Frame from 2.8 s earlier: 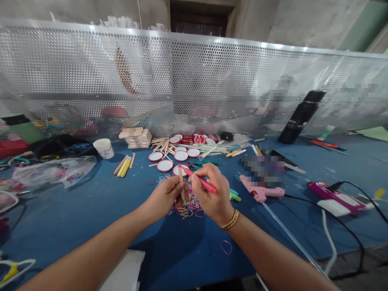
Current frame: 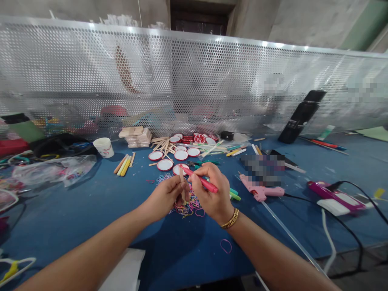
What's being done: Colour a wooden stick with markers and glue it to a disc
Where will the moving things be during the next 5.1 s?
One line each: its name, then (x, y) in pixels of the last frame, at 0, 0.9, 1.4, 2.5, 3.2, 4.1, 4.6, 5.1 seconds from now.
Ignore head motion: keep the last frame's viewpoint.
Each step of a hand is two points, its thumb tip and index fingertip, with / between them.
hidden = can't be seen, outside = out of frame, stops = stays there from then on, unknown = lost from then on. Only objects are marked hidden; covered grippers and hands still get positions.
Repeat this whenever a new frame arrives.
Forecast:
left hand: (191, 181)/(187, 194) (190, 181)/(187, 191) (191, 181)/(188, 192) (192, 182)/(188, 184) (191, 179)/(186, 192) stops
right hand: (194, 175)/(195, 178) (194, 175)/(194, 179) (194, 176)/(194, 180) (194, 172)/(192, 168) (193, 174)/(192, 175) (192, 176)/(192, 179) stops

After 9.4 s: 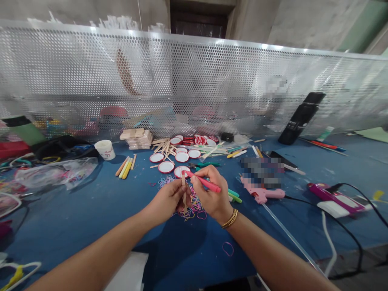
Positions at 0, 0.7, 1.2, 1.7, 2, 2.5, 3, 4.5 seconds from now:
right hand: (195, 177)/(196, 180) (195, 178)/(196, 180) (194, 178)/(195, 181) (194, 178)/(196, 181) (193, 179)/(194, 182) (195, 178)/(196, 181) (193, 179)/(194, 182) (192, 182)/(195, 169)

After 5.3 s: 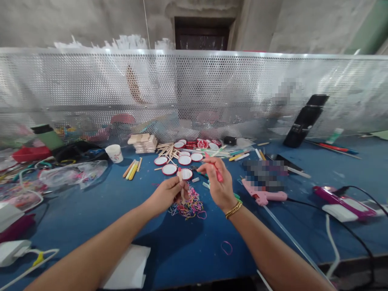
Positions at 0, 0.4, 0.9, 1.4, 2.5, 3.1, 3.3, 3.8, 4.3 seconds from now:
red marker: (216, 171) (202, 182) (198, 184) stops
right hand: (206, 168)/(202, 163) (195, 178)/(192, 178) (193, 180)/(193, 182) stops

